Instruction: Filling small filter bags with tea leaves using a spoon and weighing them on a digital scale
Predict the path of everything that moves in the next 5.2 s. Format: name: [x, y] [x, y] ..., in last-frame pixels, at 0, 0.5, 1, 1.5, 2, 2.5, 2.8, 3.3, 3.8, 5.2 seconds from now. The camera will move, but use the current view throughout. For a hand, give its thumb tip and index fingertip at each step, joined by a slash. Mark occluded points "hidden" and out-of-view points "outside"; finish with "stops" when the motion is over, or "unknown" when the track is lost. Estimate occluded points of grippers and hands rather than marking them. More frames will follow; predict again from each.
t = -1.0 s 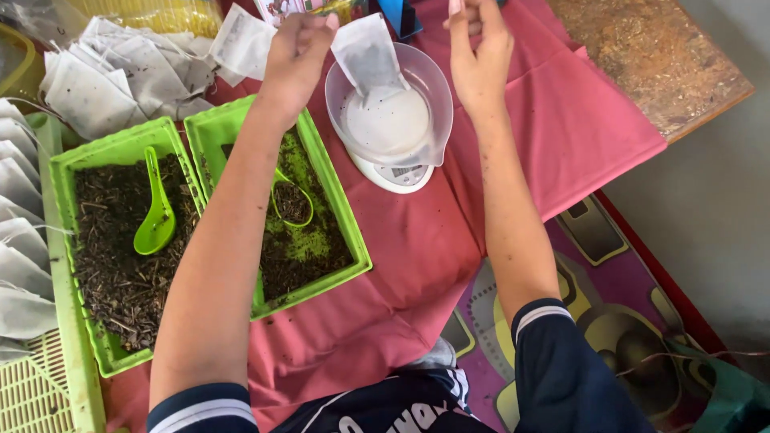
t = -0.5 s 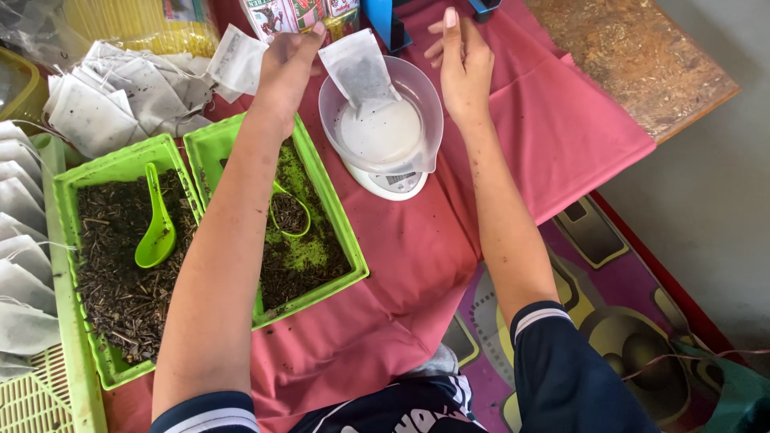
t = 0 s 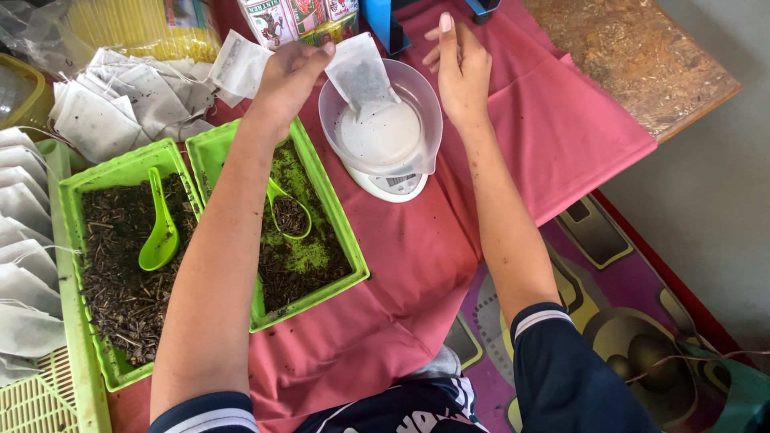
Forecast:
white filter bag with tea leaves: [361, 73] [361, 73] [358, 72] [226, 46] [74, 195] [137, 190] [163, 185] [162, 182] [168, 187] [162, 180]
left hand: [331, 46]/[325, 57] [333, 50]/[328, 60] [331, 64]/[327, 60] [190, 20]/[177, 20] [1, 188]/outside [72, 196]/[73, 186] [95, 198]/[97, 185] [161, 212]/[159, 202] [183, 230]/[168, 219] [169, 219]/[163, 224]
right hand: [447, 20]/[426, 43] [445, 21]/[427, 43] [446, 21]/[428, 43] [353, 96]/[334, 77] [249, 151]/[250, 128] [204, 142]/[178, 116] [214, 212]/[205, 206] [215, 202]/[206, 190] [211, 199]/[197, 190] [209, 204]/[201, 196]

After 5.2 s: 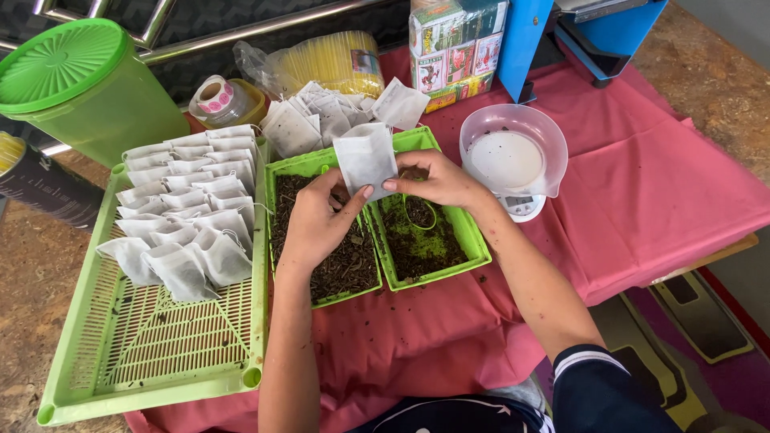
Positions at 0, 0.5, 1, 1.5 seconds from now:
white filter bag with tea leaves: [366, 161] [369, 162] [376, 166] [352, 147]
left hand: [369, 186]/[356, 193] [362, 183]/[355, 176] [371, 193]/[369, 184] [346, 173]/[341, 170]
right hand: [384, 186]/[379, 180] [382, 184]/[377, 178] [422, 175]/[428, 152] [371, 174]/[363, 160]

